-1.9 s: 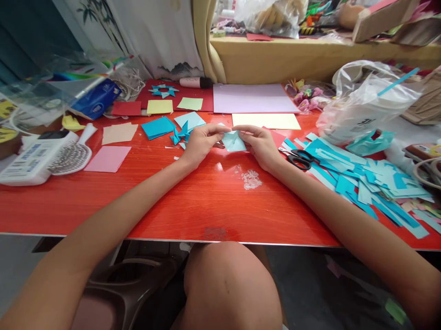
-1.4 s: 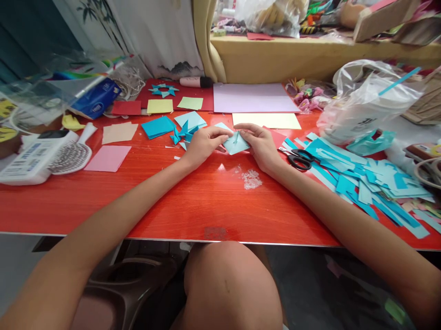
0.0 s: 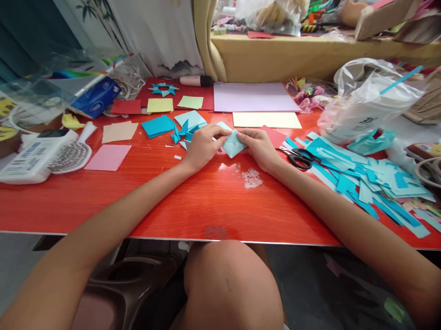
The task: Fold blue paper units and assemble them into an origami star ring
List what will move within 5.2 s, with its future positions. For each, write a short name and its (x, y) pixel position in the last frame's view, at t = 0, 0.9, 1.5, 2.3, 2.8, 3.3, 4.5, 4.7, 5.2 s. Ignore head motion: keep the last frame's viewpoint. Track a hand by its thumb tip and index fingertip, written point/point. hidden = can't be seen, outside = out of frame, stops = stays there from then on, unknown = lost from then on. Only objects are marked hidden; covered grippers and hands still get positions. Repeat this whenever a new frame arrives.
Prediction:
light blue folded origami unit: (234, 144) (231, 150) (231, 151) (229, 152) (233, 149) (235, 144) (225, 136) (225, 136) (234, 141)
left hand: (228, 136)/(233, 136) (229, 137)/(226, 141) (230, 134)/(226, 142) (229, 136)/(225, 143) (229, 139)/(224, 142) (227, 134)/(232, 137) (217, 130)/(224, 130) (221, 138)/(230, 121) (228, 136)/(230, 135)
right hand: (235, 134)/(231, 137) (230, 140)/(229, 146) (229, 142)/(230, 149) (228, 142)/(233, 151) (230, 140)/(231, 147) (236, 134)/(235, 139) (235, 142)/(227, 140) (232, 147)/(224, 141) (228, 141)/(229, 141)

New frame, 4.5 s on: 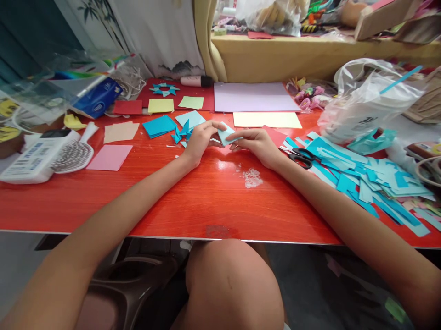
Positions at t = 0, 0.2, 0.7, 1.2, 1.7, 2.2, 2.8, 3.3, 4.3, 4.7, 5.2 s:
light blue folded origami unit: (226, 136) (226, 136) (235, 141) (230, 139) (233, 136) (232, 136) (232, 136) (233, 138) (230, 140) (231, 137) (232, 135)
left hand: (218, 130)/(225, 130) (222, 138)/(230, 121) (229, 136)/(231, 135) (230, 139)/(226, 142) (229, 137)/(225, 142) (225, 136)/(230, 132) (227, 137)/(230, 133) (230, 137)/(231, 133) (229, 135)/(231, 135) (226, 137)/(231, 132) (226, 137)/(232, 134)
right hand: (235, 142)/(228, 140) (232, 147)/(225, 141) (229, 141)/(229, 141) (234, 134)/(236, 137) (237, 131)/(241, 137) (236, 135)/(240, 134) (239, 134)/(239, 129) (241, 135)/(240, 131) (234, 136)/(233, 132) (238, 136)/(238, 132) (238, 134)/(239, 130)

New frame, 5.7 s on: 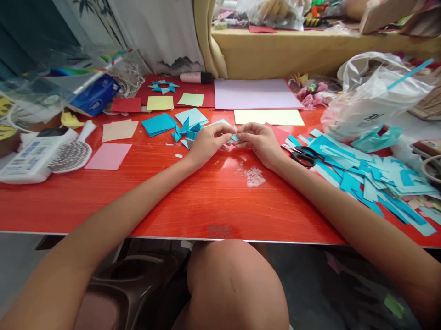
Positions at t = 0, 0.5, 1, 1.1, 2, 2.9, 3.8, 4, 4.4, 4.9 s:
light blue folded origami unit: (234, 138) (233, 137) (231, 142) (231, 142) (235, 140) (231, 134) (230, 131) (229, 131) (229, 134) (228, 136)
left hand: (231, 136)/(237, 133) (233, 140)/(235, 129) (231, 133)/(228, 138) (230, 131)/(227, 137) (236, 142)/(244, 130) (231, 130)/(232, 128) (222, 113)/(226, 132) (227, 121)/(223, 137) (227, 126)/(222, 141) (226, 134)/(228, 140)
right hand: (237, 136)/(240, 133) (235, 133)/(236, 130) (231, 139)/(235, 148) (231, 138)/(234, 148) (238, 134)/(236, 144) (231, 136)/(230, 145) (235, 134)/(235, 143) (234, 135)/(233, 143) (232, 139)/(232, 147) (229, 139)/(234, 149)

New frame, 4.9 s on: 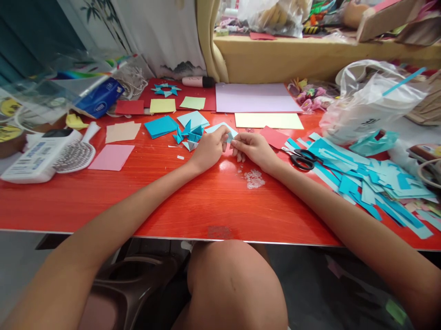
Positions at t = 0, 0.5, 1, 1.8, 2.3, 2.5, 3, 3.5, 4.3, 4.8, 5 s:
light blue paper square: (222, 128) (222, 128) (222, 128) (222, 128) (222, 128) (226, 129) (241, 119) (246, 121) (238, 126) stops
left hand: (226, 137)/(229, 143) (227, 134)/(224, 142) (224, 127)/(224, 133) (183, 97)/(190, 106) (222, 145)/(219, 141) (220, 140)/(216, 143) (221, 121)/(226, 119) (227, 130)/(227, 131) (228, 132)/(225, 118) (232, 134)/(228, 126) (232, 136)/(230, 117)
right hand: (230, 142)/(235, 151) (237, 135)/(236, 146) (240, 134)/(237, 144) (236, 138)/(231, 140) (240, 134)/(235, 135) (240, 135)/(236, 135) (243, 122)/(231, 143) (243, 133)/(240, 128) (238, 135)/(240, 121) (240, 132)/(240, 127) (240, 133)/(241, 124)

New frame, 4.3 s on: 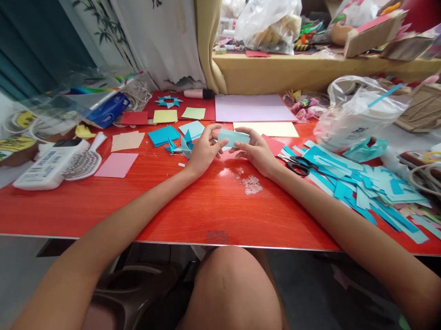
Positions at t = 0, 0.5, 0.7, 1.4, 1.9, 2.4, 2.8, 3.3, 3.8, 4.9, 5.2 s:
light blue paper square: (233, 138) (233, 139) (234, 138) (234, 139) (234, 140) (234, 141) (234, 142) (233, 143) (231, 146) (228, 160) (229, 156)
left hand: (227, 141)/(223, 128) (230, 143)/(226, 136) (231, 145)/(228, 127) (228, 144)/(225, 130) (228, 143)/(226, 134) (227, 144)/(225, 135) (227, 145)/(225, 135) (227, 146)/(225, 138) (226, 144)/(224, 144) stops
right hand: (236, 144)/(237, 131) (237, 141)/(238, 136) (238, 142)/(238, 134) (237, 142)/(236, 135) (237, 142)/(236, 138) (237, 143)/(236, 138) (236, 144)/(236, 139) (236, 145)/(236, 140) (234, 147)/(234, 143) (230, 148)/(234, 154) (234, 143)/(237, 148)

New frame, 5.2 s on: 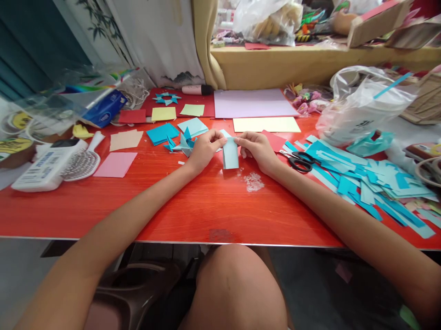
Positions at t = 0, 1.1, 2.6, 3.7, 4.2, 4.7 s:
light blue paper square: (230, 153) (230, 158) (225, 142) (233, 148) stops
left hand: (226, 140)/(223, 144) (228, 140)/(222, 150) (218, 124)/(215, 136) (224, 138)/(223, 141) (225, 147)/(227, 149) (228, 151)/(228, 153)
right hand: (235, 139)/(237, 144) (231, 146)/(233, 151) (230, 154)/(226, 134) (238, 138)/(232, 142) stops

